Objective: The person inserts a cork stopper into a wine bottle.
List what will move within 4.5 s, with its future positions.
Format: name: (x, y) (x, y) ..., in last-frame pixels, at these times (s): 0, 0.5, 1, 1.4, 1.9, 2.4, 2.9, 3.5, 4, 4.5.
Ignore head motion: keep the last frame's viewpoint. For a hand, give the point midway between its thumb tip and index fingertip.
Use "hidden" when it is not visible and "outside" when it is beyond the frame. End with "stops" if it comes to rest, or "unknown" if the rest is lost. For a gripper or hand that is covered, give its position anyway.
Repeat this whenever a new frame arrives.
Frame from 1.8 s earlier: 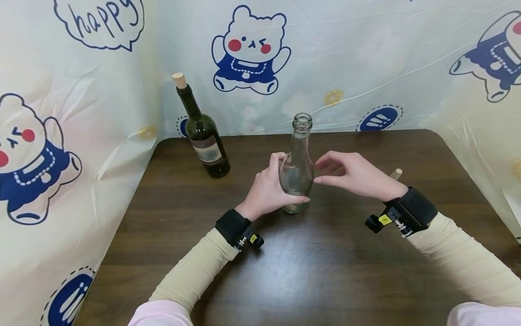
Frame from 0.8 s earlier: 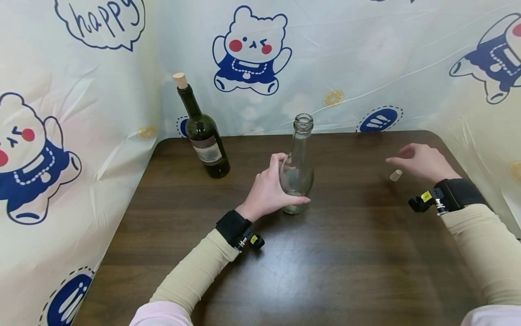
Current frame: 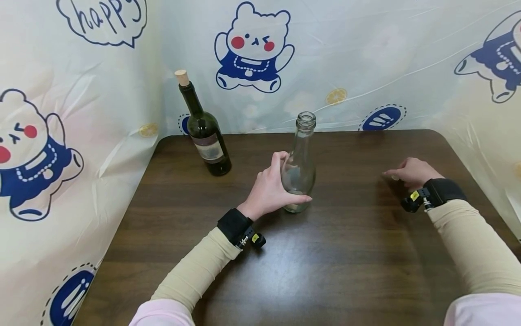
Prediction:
cork stopper: (396, 177) (394, 177) (392, 168) (390, 161) (378, 153) (361, 141) (345, 119) (336, 105) (327, 97) (317, 101)
right hand: (386, 175) (387, 174) (384, 162) (380, 158) (368, 150) (351, 138) (333, 117) (321, 104) (314, 92) (303, 97)

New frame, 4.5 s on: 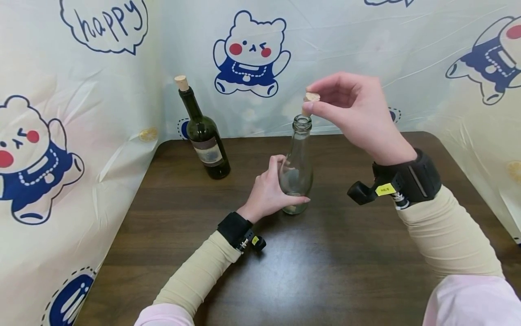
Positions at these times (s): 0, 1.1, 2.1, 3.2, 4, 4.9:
cork stopper: (310, 102) (304, 113) stops
right hand: (299, 100) (292, 111) (285, 104) (284, 120) stops

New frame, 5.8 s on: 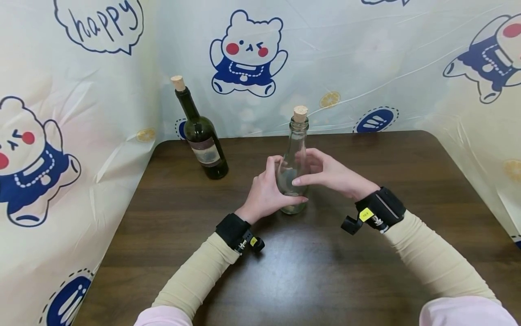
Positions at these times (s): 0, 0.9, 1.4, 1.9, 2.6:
clear glass bottle: (294, 169) (294, 170) (273, 170) (234, 163) (189, 161)
cork stopper: (300, 114) (299, 114) (271, 115) (214, 104) (155, 102)
left hand: (287, 178) (287, 178) (266, 176) (231, 171) (189, 166)
right hand: (289, 166) (284, 177) (267, 176) (252, 181) (303, 159)

